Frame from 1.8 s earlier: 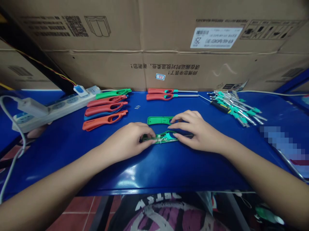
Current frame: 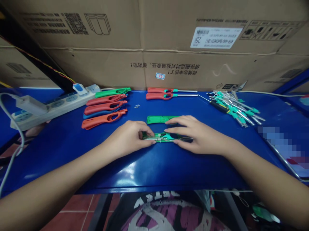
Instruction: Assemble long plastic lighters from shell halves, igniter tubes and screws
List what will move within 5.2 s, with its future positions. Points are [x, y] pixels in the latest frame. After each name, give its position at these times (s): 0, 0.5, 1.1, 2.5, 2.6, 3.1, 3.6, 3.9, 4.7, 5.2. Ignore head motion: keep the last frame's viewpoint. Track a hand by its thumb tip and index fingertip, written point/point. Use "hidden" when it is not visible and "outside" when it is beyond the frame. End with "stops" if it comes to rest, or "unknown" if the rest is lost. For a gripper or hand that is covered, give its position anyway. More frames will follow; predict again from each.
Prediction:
green cover shell half: [163, 119] [163, 119] [163, 119] [163, 119] [163, 119] [163, 119] [163, 119] [165, 120] [165, 130] [164, 137]
metal igniter tube with teal fittings: [176, 139] [180, 139] [182, 138] [176, 138] [177, 139] [176, 138] [178, 138] [186, 138] [186, 138] [200, 135]
left hand: [155, 141]/[155, 138] [161, 148]/[169, 145] [160, 147]/[170, 143] [159, 146]/[172, 141] [159, 146]/[172, 141] [159, 146]/[171, 141] [157, 143]/[171, 141] [159, 143]/[171, 141] [159, 137]/[165, 129] [160, 143]/[163, 137]
right hand: [176, 142]/[165, 135] [182, 141]/[182, 139] [185, 137]/[188, 139] [177, 139]/[178, 139] [177, 138]/[178, 139] [177, 137]/[177, 139] [178, 134]/[175, 135] [179, 128]/[175, 123] [175, 130]/[172, 123] [174, 144]/[169, 133]

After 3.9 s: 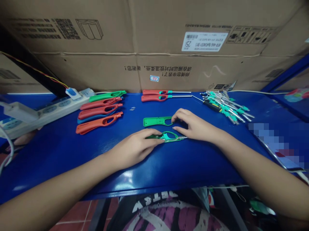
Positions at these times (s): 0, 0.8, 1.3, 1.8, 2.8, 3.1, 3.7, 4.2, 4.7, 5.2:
green lighter body shell: [160, 137] [161, 140] [160, 140] [161, 139] [160, 130] [160, 130] [158, 139] [155, 128] [154, 130] [152, 130]
green cover shell half: [160, 121] [161, 131] [160, 138] [161, 138] [160, 128] [160, 131] [158, 138] [155, 127] [154, 129] [152, 129]
metal igniter tube with teal fittings: [182, 138] [182, 138] [195, 134] [209, 131] [212, 126] [213, 124] [208, 126] [187, 118] [180, 124] [194, 121]
left hand: [156, 145]/[167, 142] [155, 138]/[161, 130] [156, 144]/[159, 138] [157, 145]/[156, 139] [154, 134]/[156, 130] [157, 135]/[157, 129] [159, 143]/[154, 142] [152, 133]/[149, 131] [154, 133]/[149, 138] [154, 137]/[156, 132]
right hand: [175, 128]/[171, 123] [170, 131]/[167, 124] [170, 144]/[165, 133] [167, 143]/[163, 133] [171, 131]/[171, 128] [171, 128]/[175, 130] [168, 139]/[163, 137] [186, 123]/[183, 118] [177, 127]/[176, 126] [179, 128]/[175, 126]

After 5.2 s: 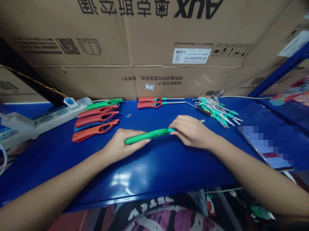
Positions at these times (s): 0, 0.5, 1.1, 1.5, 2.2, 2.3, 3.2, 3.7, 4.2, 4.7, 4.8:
green lighter body shell: [147, 136] [148, 141] [152, 138] [154, 136] [159, 140] [157, 142] [159, 143] stops
green cover shell half: [147, 135] [148, 140] [152, 137] [154, 135] [159, 139] [157, 140] [159, 141] stops
metal igniter tube with teal fittings: [186, 126] [184, 130] [176, 132] [188, 132] hidden hidden hidden hidden hidden [181, 136] [183, 135]
black and yellow screwdriver: [201, 110] [201, 110] [201, 110] [198, 109] [155, 117] [150, 119] [145, 116] [144, 111] [144, 112] [152, 110] [162, 109]
small silver screw: hidden hidden hidden hidden hidden hidden hidden [128, 111] [126, 113] [135, 122] [148, 129]
left hand: [149, 143]/[151, 138] [149, 147]/[151, 140] [151, 145]/[153, 133] [147, 140]/[150, 132] [149, 145]/[154, 138] [150, 147]/[155, 139] [150, 149]/[155, 141] [150, 148]/[155, 141] [150, 148]/[154, 141] [152, 149]/[156, 139] [153, 151]/[157, 140]
right hand: [172, 133]/[169, 131] [170, 136]/[169, 136] [172, 136]/[173, 133] [190, 113]/[196, 110] [163, 116]/[164, 116] [155, 119]/[157, 119] [150, 116]/[151, 116] [150, 113]/[152, 112] [150, 114]/[152, 113] [156, 106]/[159, 106] [167, 98]/[168, 102]

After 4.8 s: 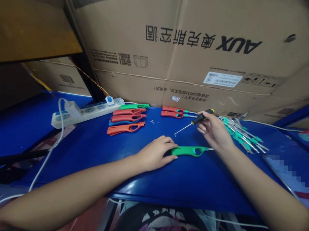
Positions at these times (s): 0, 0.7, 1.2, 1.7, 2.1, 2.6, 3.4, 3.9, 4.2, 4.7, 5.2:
green lighter body shell: [184, 151] [191, 150] [191, 152] [190, 152] [190, 152] stops
green cover shell half: [184, 150] [191, 149] [191, 150] [190, 150] [190, 150] stops
metal igniter tube with teal fittings: [210, 149] hidden hidden hidden hidden hidden [231, 148] stops
black and yellow screwdriver: [196, 121] [202, 127] [203, 129] [209, 134] [207, 133] [206, 134] [205, 136] [206, 135] [205, 135] [205, 135] [201, 131]
small silver screw: [175, 136] [180, 147] [180, 147] [184, 153] [186, 153] [185, 150] stops
left hand: [178, 158]/[181, 148] [182, 153]/[184, 145] [181, 150]/[181, 150] [184, 158]/[184, 158] [184, 164]/[186, 147] [179, 160]/[182, 147] stops
right hand: [201, 112]/[199, 115] [208, 113]/[202, 121] [209, 115]/[202, 122] [208, 130]/[200, 123] [196, 137]/[204, 117] [192, 138]/[204, 118] [190, 145]/[202, 123] [193, 140]/[204, 122] [192, 140]/[203, 121] [191, 141]/[202, 122] [191, 141]/[194, 115]

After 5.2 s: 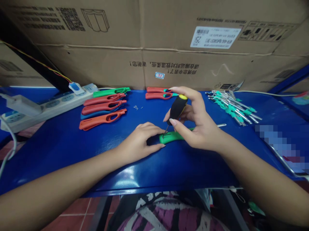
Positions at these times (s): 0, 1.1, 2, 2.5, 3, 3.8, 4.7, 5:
black and yellow screwdriver: [175, 112] [173, 112] [179, 120] [173, 117] [175, 120] [181, 122] [179, 123] [176, 129]
left hand: [165, 146]/[169, 134] [166, 148]/[172, 136] [168, 150]/[172, 138] [167, 150]/[173, 138] [168, 150]/[174, 139] [168, 150]/[173, 139] [169, 150]/[173, 141] [169, 149]/[172, 141]
right hand: [172, 126]/[172, 90] [178, 115]/[169, 94] [171, 126]/[168, 96] [177, 119]/[164, 101] [178, 120]/[163, 104] [175, 120]/[164, 107] [173, 127]/[163, 113] [178, 127]/[161, 118]

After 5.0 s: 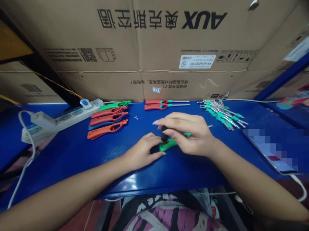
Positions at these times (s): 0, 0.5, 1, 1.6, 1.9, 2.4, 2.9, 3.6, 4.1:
green lighter body shell: [173, 142] [172, 143] [170, 145] [175, 135] [159, 99] stops
green cover shell half: [173, 142] [172, 143] [171, 144] [175, 134] [159, 98] stops
metal igniter tube with teal fittings: [210, 126] [212, 127] [207, 129] [206, 135] [184, 95] [180, 98] stops
black and yellow screwdriver: [165, 133] [167, 130] [163, 131] [211, 99] [214, 100] [202, 110] [200, 113] hidden hidden
green lighter shell: [115, 105] [115, 105] [115, 105] [115, 105] [115, 105] [115, 105] [115, 105] [124, 102] [125, 101]
left hand: [166, 153]/[168, 146] [166, 153]/[167, 144] [165, 152]/[167, 144] [164, 136]/[164, 133] [151, 103]/[150, 102] [152, 101]/[152, 99] [153, 100]/[152, 98] [125, 106]/[120, 106] [127, 104]/[123, 104]
right hand: [167, 132]/[154, 126] [163, 135]/[156, 121] [161, 129]/[153, 126] [208, 98]/[208, 97] [211, 98]/[209, 99] [198, 114]/[194, 113] [201, 119]/[195, 116] [192, 117]/[189, 117] [192, 116]/[190, 117]

